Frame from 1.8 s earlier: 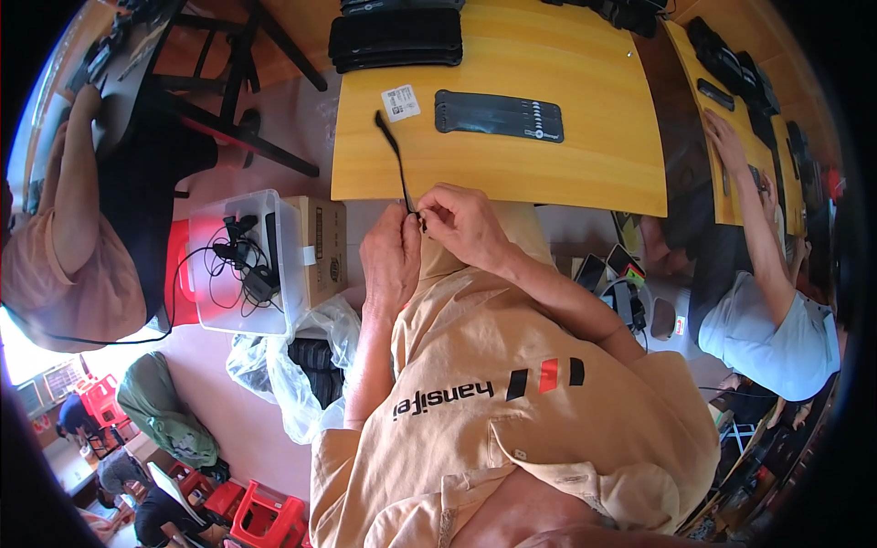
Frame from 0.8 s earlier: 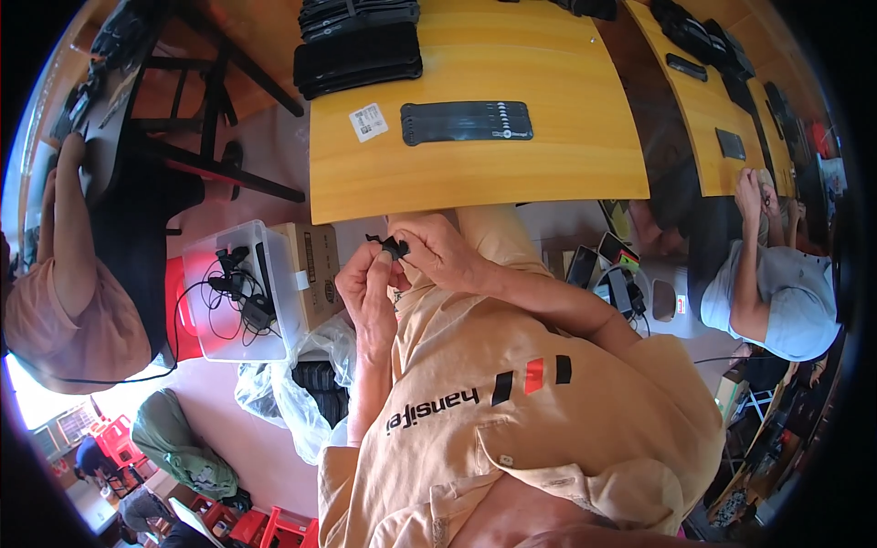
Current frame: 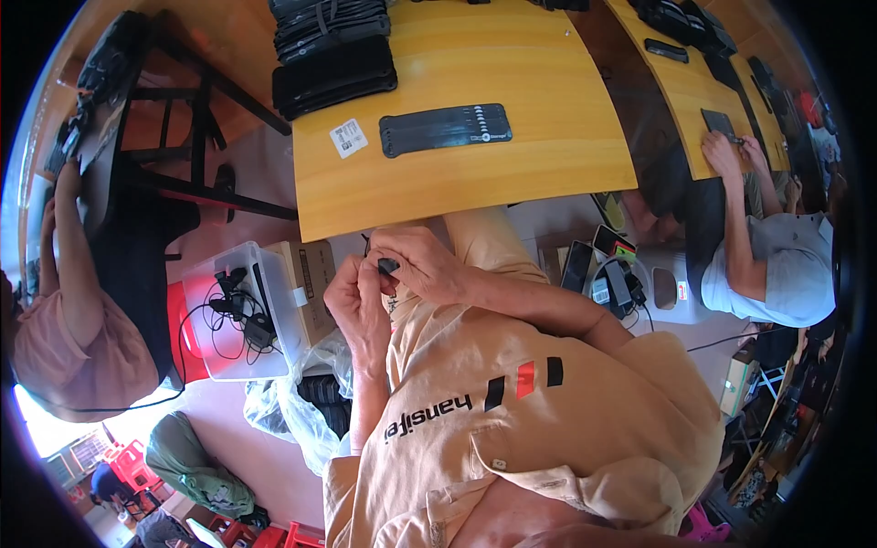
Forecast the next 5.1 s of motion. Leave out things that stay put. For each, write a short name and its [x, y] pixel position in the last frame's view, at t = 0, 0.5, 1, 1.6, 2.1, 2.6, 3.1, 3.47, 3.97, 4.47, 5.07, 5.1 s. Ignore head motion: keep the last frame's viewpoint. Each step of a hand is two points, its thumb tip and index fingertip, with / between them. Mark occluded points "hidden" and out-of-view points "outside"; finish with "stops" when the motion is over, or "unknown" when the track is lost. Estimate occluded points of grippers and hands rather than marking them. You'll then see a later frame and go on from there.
black strap with white logo: [382, 262] [533, 141] [527, 202] [511, 203] [515, 220] [507, 219] [467, 204] [453, 161] stops
black strap with white logo: [377, 262] [276, 286] [249, 223] [312, 203] [322, 194] stops
left hand: [368, 257]/[383, 280] [213, 348]/[230, 369] [238, 261]/[259, 269] [343, 230]/[360, 227] [371, 231]/[400, 245] [485, 245]/[483, 208] [430, 224]/[430, 222] [394, 169]/[392, 168] [389, 163]/[384, 163] stops
right hand: [375, 257]/[382, 264] [567, 114]/[554, 120] [552, 172]/[556, 187] [548, 184]/[537, 181] [564, 208]/[557, 206] [540, 204]/[525, 189] [526, 179]/[519, 172] [513, 154]/[514, 153] [514, 151]/[511, 147] stops

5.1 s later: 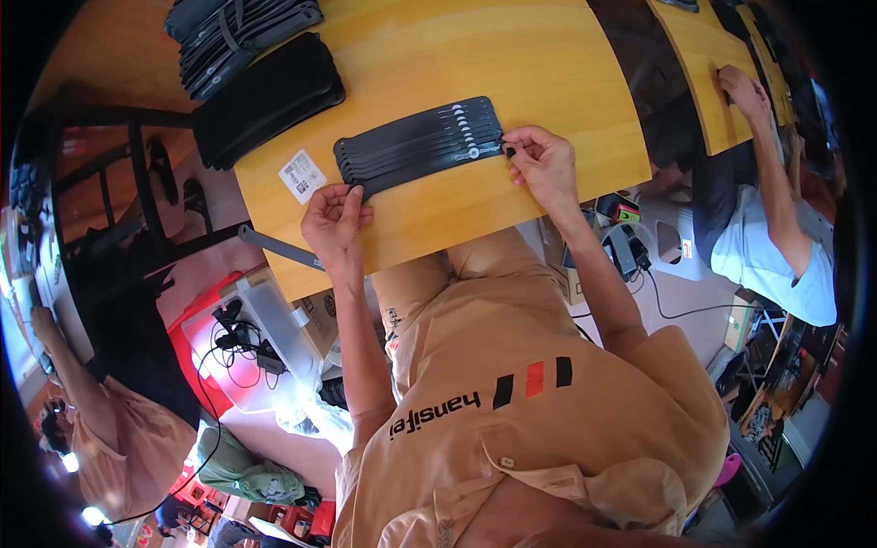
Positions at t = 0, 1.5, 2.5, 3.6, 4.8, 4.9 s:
black strap with white logo: [286, 249] [286, 249] [286, 249] [368, 278] [427, 170] [427, 169]
left hand: [357, 186]/[350, 188] [354, 182]/[349, 189] [399, 185]/[356, 152] [335, 275]/[328, 265] [351, 189]/[347, 193] [352, 187]/[347, 191]
right hand: [512, 151]/[503, 139] [504, 146]/[500, 139] [460, 156]/[474, 111] [382, 290]/[364, 253] [499, 150]/[497, 142] [499, 149]/[498, 142]

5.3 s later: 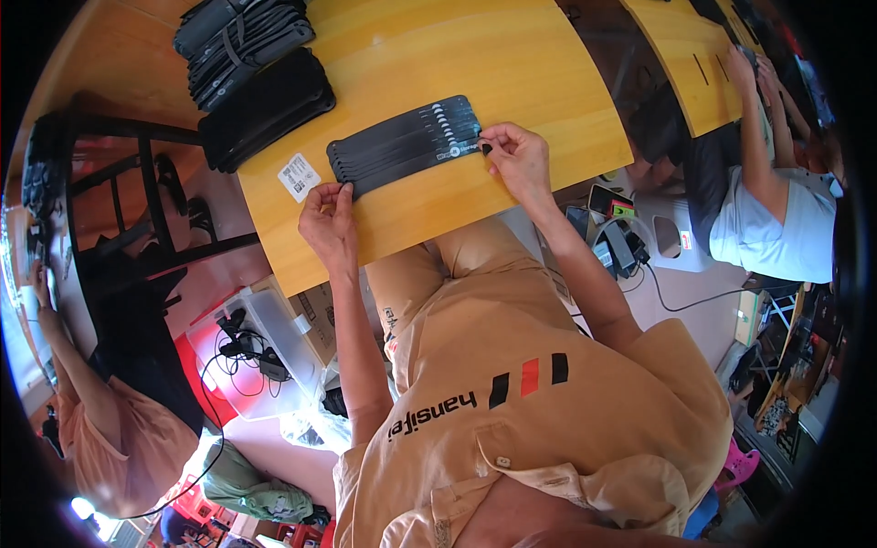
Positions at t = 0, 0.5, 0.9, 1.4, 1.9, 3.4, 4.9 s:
left hand: [347, 186]/[343, 190] [346, 185]/[341, 189] [347, 185]/[342, 190] [346, 184]/[343, 191] [346, 183]/[342, 190] [341, 181]/[333, 187] [424, 177]/[372, 127]
right hand: [482, 144]/[479, 137] [482, 143]/[481, 138] [483, 144]/[481, 139] [482, 142]/[480, 138] [482, 141]/[480, 136] [485, 139]/[484, 135] [442, 151]/[445, 105]

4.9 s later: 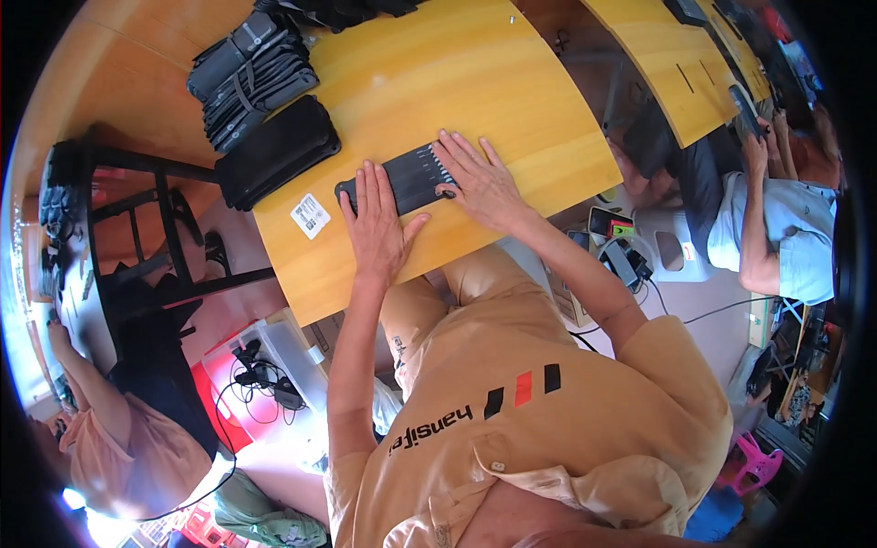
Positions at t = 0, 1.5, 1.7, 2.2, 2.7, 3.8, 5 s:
sheet of overlapping black straps: [404, 182] [410, 178] [413, 177] [411, 220] [390, 234] [422, 283] [281, 162]
left hand: [427, 213]/[377, 167] [345, 171]/[342, 190] [347, 168]/[345, 191] [295, 253]/[309, 278] [300, 266]/[317, 284] [384, 275]/[380, 252] [225, 194]/[229, 193]

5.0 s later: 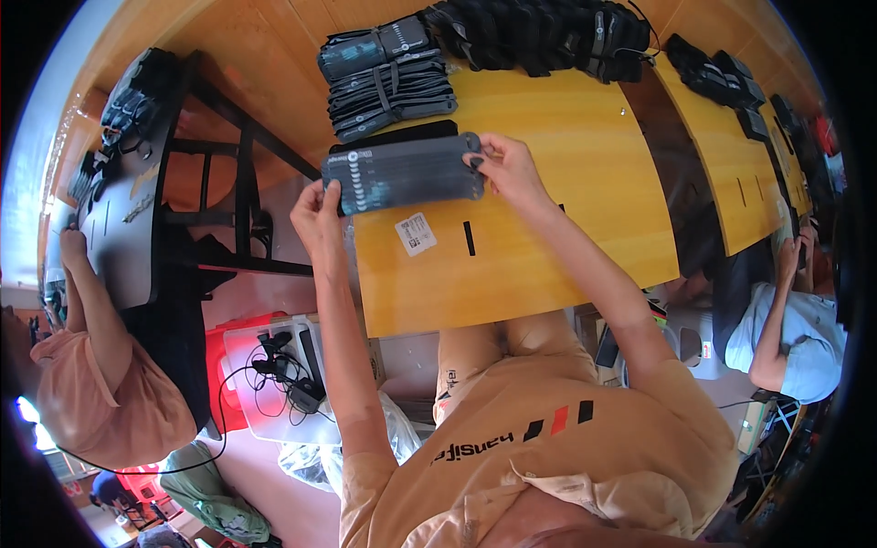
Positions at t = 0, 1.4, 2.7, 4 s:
sheet of overlapping black straps: [403, 173] [397, 148] stops
left hand: [333, 182]/[335, 182] [369, 232]/[364, 228] [395, 456]/[396, 460] [396, 397]/[403, 400]
right hand: [464, 158]/[466, 155] [600, 167]/[597, 163] [648, 205]/[645, 198] [635, 93]/[640, 80]

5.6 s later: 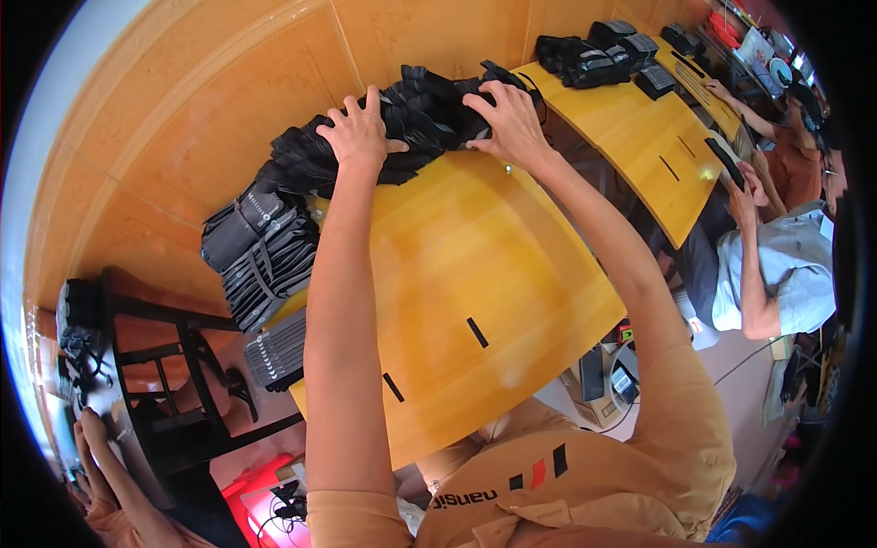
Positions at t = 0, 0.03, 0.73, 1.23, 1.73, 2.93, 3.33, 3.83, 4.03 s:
large tied bundle of black straps: [411, 123] [410, 123] [406, 120] [415, 138] [438, 163] [445, 169] [454, 174] [475, 183] [468, 184]
left hand: [402, 150]/[371, 88] [401, 151]/[371, 88] [402, 149]/[367, 89] [416, 182]/[388, 121] [437, 211]/[437, 182] [442, 156]/[429, 155] [451, 139]/[435, 156] [472, 146]/[458, 149] [432, 165]/[423, 155]
right hand: [476, 137]/[467, 99] [478, 139]/[469, 100] [482, 94]/[480, 57] [493, 141]/[500, 108] [509, 217]/[508, 191] [470, 141]/[470, 128] [479, 150]/[490, 142] [502, 155]/[513, 153] [505, 155]/[516, 151]

